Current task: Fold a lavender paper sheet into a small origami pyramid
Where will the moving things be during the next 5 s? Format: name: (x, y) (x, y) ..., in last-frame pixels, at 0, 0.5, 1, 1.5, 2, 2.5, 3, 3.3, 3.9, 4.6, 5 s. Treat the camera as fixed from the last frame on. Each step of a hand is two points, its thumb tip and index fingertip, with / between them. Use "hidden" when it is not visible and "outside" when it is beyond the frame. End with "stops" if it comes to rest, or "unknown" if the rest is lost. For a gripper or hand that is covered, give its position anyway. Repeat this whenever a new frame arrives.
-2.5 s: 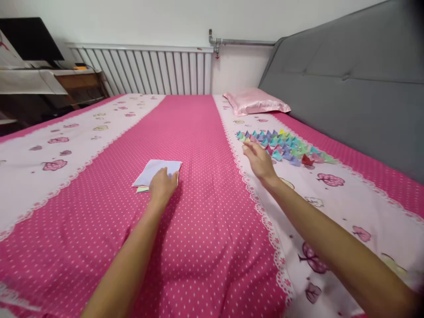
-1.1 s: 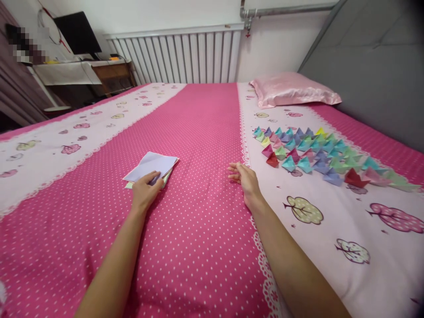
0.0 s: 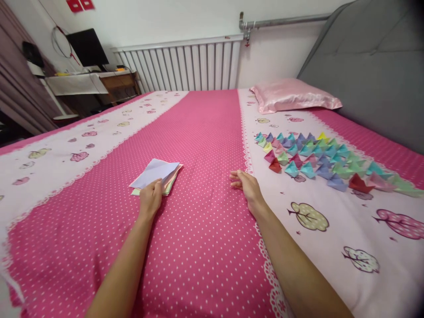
lavender paper sheet: (155, 173) (152, 172) (228, 176) (233, 185) (230, 180) (230, 190) (233, 189) (229, 187) (231, 181) (234, 184) (239, 178)
left hand: (159, 181)/(165, 185) (155, 176)/(156, 181) (246, 180)/(242, 188) (237, 189)/(233, 174) (237, 198)/(236, 178) (230, 213)/(218, 175) (223, 180)/(215, 176) (225, 181)/(223, 179) (222, 174)/(226, 173) (227, 181)/(230, 175) (223, 171)/(211, 153)

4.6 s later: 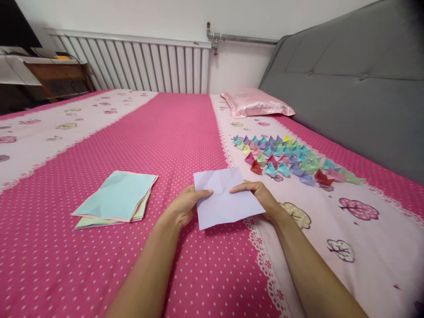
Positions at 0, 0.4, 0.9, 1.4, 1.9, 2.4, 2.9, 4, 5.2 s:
lavender paper sheet: (225, 196) (230, 188) (226, 183) (227, 194) (228, 190) (229, 208) (224, 198) (237, 198) (227, 197)
left hand: (217, 192)/(218, 185) (210, 182)/(193, 161) (220, 187)/(220, 181) (211, 187)/(214, 186) (208, 188)/(220, 183) (235, 207)/(232, 217) (231, 192)/(234, 200) (239, 222)/(240, 233) (231, 198)/(229, 195)
right hand: (234, 200)/(231, 191) (241, 186)/(237, 181) (239, 179)/(235, 175) (239, 185)/(239, 182) (239, 182)/(243, 171) (234, 190)/(236, 177) (225, 193)/(218, 192) (241, 178)/(239, 177) (235, 180)/(231, 176)

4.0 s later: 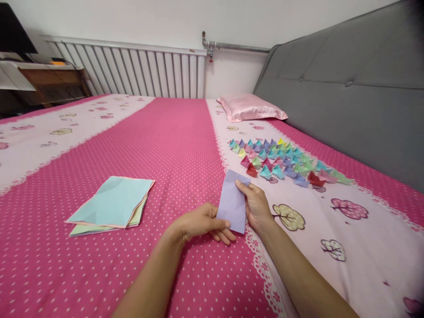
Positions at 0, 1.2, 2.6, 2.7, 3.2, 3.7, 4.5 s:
lavender paper sheet: (233, 201) (224, 200) (220, 195) (221, 195) (223, 196) (221, 203) (220, 187)
left hand: (235, 226)/(237, 236) (227, 202)/(225, 199) (220, 191)/(216, 192) (218, 191)/(213, 189) (221, 193)/(225, 197) (225, 191)/(223, 202) (217, 186)/(217, 189)
right hand: (237, 181)/(235, 180) (231, 184)/(227, 179) (224, 193)/(223, 186) (224, 192)/(224, 187) (224, 191)/(224, 186) (225, 192)/(224, 192) (232, 184)/(229, 185)

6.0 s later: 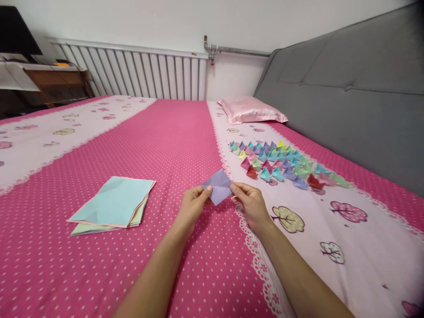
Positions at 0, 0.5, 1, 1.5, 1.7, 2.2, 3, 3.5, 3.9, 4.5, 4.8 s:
lavender paper sheet: (218, 187) (223, 195) (221, 197) (222, 198) (229, 185) (204, 183) (208, 183) (210, 183) (209, 177) stops
left hand: (216, 187)/(218, 198) (220, 190)/(215, 204) (215, 185)/(215, 202) (221, 191)/(216, 185) (229, 205)/(211, 176) (201, 181)/(204, 177) (214, 188)/(216, 183) (223, 193)/(222, 189) (215, 187)/(214, 187) (214, 189)/(212, 187) (214, 188)/(215, 186)
right hand: (231, 186)/(228, 184) (228, 189)/(224, 191) (234, 184)/(224, 188) (225, 195)/(226, 178) (233, 188)/(240, 170) (224, 203)/(216, 182) (222, 199)/(217, 194) (224, 193)/(230, 181) (227, 189)/(229, 179) (226, 189)/(226, 178) (225, 192)/(223, 181)

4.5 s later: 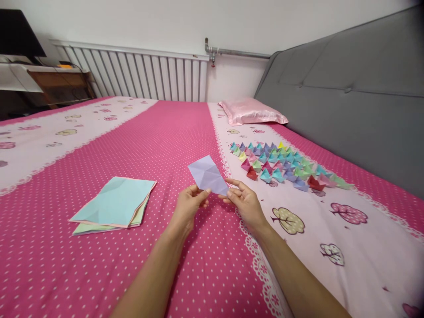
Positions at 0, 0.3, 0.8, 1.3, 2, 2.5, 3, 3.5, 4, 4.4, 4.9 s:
lavender paper sheet: (209, 176) (209, 175) (218, 180) (220, 184) (221, 180) (222, 181) (221, 182) (216, 176) (217, 184) (231, 200) (231, 200)
left hand: (215, 190)/(212, 188) (214, 189)/(215, 186) (206, 183)/(212, 170) (214, 188)/(219, 181) (222, 190)/(214, 171) (225, 194)/(226, 197) (225, 195)/(224, 199) (214, 185)/(216, 188) (210, 182)/(211, 187) (224, 190)/(224, 199) (223, 190)/(222, 188)
right hand: (226, 190)/(226, 179) (225, 193)/(223, 182) (230, 192)/(240, 168) (225, 198)/(219, 190) (229, 189)/(240, 185) (225, 194)/(225, 191) (235, 186)/(234, 196) (241, 184)/(236, 201) (235, 199)/(226, 188) (241, 186)/(232, 181) (223, 199)/(225, 182)

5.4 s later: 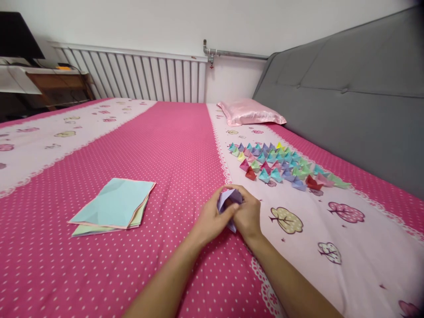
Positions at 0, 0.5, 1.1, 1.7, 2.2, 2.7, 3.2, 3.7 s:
lavender paper sheet: (229, 205) (218, 206) (215, 210) (219, 207) stops
right hand: (229, 199)/(225, 188) (229, 204)/(213, 193) (215, 214)/(212, 198) (228, 217)/(220, 202) (227, 210)/(224, 204) (227, 204)/(225, 198) (226, 206)/(222, 202) (237, 207)/(225, 201)

